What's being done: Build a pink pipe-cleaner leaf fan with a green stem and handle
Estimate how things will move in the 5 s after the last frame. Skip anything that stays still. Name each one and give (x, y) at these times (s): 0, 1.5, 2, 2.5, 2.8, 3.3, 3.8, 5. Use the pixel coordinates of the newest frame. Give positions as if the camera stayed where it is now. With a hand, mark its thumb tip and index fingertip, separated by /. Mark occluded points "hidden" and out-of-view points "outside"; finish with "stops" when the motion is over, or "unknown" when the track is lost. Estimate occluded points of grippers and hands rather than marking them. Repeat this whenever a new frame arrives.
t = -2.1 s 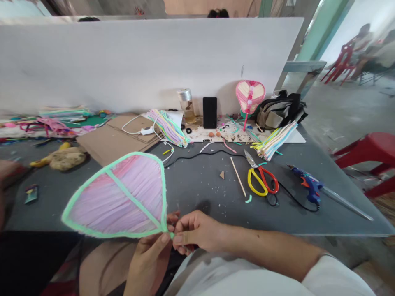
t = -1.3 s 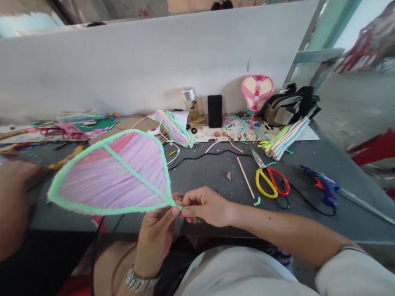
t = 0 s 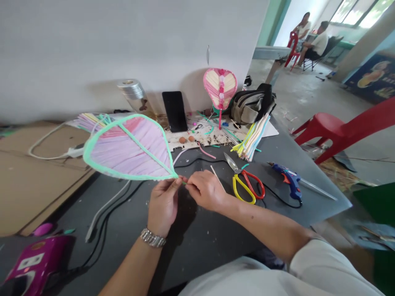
pink leaf fan with green rim and stem: (131, 149) (137, 156) (138, 160) (142, 159) (143, 157) (147, 153) (130, 155) (136, 159)
left hand: (183, 180)/(179, 180) (185, 179)/(183, 180) (186, 179)/(186, 180) (188, 180)/(188, 180) (189, 181)/(188, 182) (189, 182)/(189, 182) (179, 176)/(176, 178) (189, 180)/(187, 181)
right hand: (187, 185)/(190, 190) (232, 169)/(230, 171) (197, 187)/(193, 191) (196, 187)/(193, 190) (198, 187)/(195, 190) (194, 188)/(197, 188) (203, 184)/(200, 185) (197, 186)/(195, 191)

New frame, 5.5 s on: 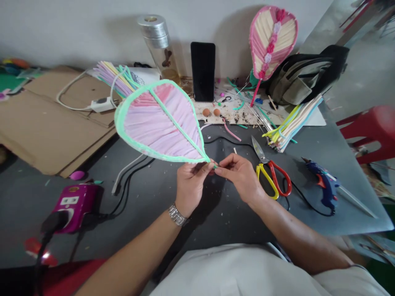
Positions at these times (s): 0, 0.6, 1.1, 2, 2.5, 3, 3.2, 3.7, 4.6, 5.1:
pink leaf fan with green rim and stem: (160, 122) (165, 127) (164, 132) (176, 127) (175, 128) (174, 128) (174, 128) (164, 124) stops
left hand: (214, 163)/(213, 164) (215, 164)/(214, 162) (216, 166)/(211, 164) (219, 167)/(216, 168) (218, 166)/(215, 167) (216, 166)/(213, 169) (217, 167)/(213, 167) (211, 161)/(208, 164) (208, 158)/(207, 159) (210, 160)/(208, 160)
right hand: (213, 170)/(221, 167) (219, 169)/(221, 175) (219, 169)/(219, 179) (216, 176)/(219, 181) (218, 171)/(221, 181) (216, 176)/(220, 180) (218, 177)/(219, 180) (240, 144)/(238, 148) (248, 129)/(245, 126) (222, 166)/(216, 165)

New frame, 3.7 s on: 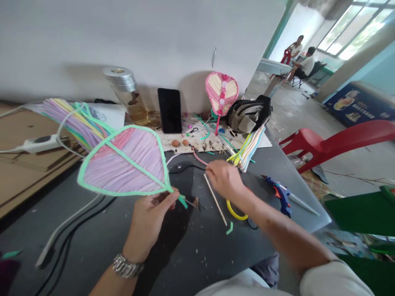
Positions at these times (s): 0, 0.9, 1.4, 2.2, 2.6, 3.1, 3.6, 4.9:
pink leaf fan with green rim and stem: (127, 162) (123, 162) (125, 163) (122, 160) (129, 158) (127, 159) (134, 157) (140, 161)
left hand: (179, 192)/(177, 196) (176, 190)/(175, 192) (177, 192)/(177, 192) (180, 192)/(179, 193) (181, 192)/(178, 194) (179, 192)/(177, 193) (181, 193)/(179, 195) (185, 197)/(187, 194)
right hand: (207, 171)/(206, 175) (214, 155)/(212, 152) (191, 196)/(185, 196) (195, 201)/(184, 204) (189, 204)/(183, 205) (180, 205)/(184, 211) (179, 202)/(184, 207) (187, 202)/(194, 205)

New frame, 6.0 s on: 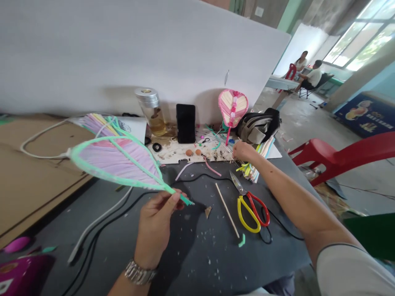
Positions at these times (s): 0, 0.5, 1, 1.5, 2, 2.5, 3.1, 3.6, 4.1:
pink leaf fan with green rim and stem: (118, 163) (116, 162) (134, 164) (138, 163) (143, 170) (163, 171) (164, 183) (121, 226) (107, 289)
long thin metal wire: hidden hidden (243, 167) (229, 239) (212, 214) (221, 231) (224, 239) (219, 228) (219, 217)
left hand: (179, 194)/(179, 196) (178, 193)/(177, 195) (185, 195)/(184, 196) (187, 197)/(187, 197) (197, 203)/(195, 204) (201, 210)/(203, 213) (203, 227)/(205, 226) (208, 245)/(204, 250) (205, 257)/(202, 273)

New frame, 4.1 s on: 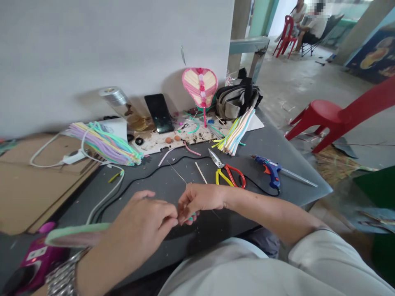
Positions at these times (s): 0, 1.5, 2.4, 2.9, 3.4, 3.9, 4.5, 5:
pink leaf fan with green rim and stem: (77, 236) (164, 213) (153, 208) (133, 201) (150, 219) (153, 220) stops
short pink pipe cleaner: (191, 150) (191, 150) (186, 147) (181, 153) (164, 165) (166, 163) (171, 163) (165, 164)
long thin metal wire: (191, 187) (203, 207) stops
left hand: (172, 216)/(172, 228) (180, 170)/(178, 171) (151, 167)/(152, 171) (123, 165)/(123, 170) (158, 173)/(158, 176) (162, 173)/(163, 177) stops
right hand: (178, 224)/(181, 221) (251, 154)/(250, 155) (194, 151)/(194, 152) (189, 153)/(190, 154) (171, 155)/(172, 157) (170, 154)/(169, 155) (173, 156)/(172, 156) (167, 157)/(168, 155)

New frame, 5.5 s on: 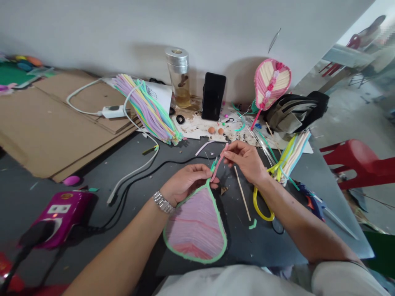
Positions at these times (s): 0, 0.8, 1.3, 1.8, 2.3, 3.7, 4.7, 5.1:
pink leaf fan with green rim and stem: (196, 226) (196, 229) (199, 226) (199, 228) (201, 233) (198, 231) (198, 233) (199, 235)
short pink pipe cleaner: (219, 162) (221, 154) (219, 154) (213, 151) (211, 154) (227, 155) (220, 157) (224, 159)
left hand: (216, 174)/(209, 176) (218, 175)/(212, 177) (219, 173)/(214, 178) (222, 174)/(215, 181) (219, 179)/(216, 181) (220, 178)/(212, 182) (221, 181)/(213, 182) (221, 184)/(217, 186)
right hand: (222, 152)/(226, 153) (226, 146)/(230, 149) (220, 161)/(222, 162) (214, 164)/(218, 171) (215, 168)/(214, 170) (220, 162)/(222, 163) (215, 168)/(215, 168) (215, 175)/(214, 176)

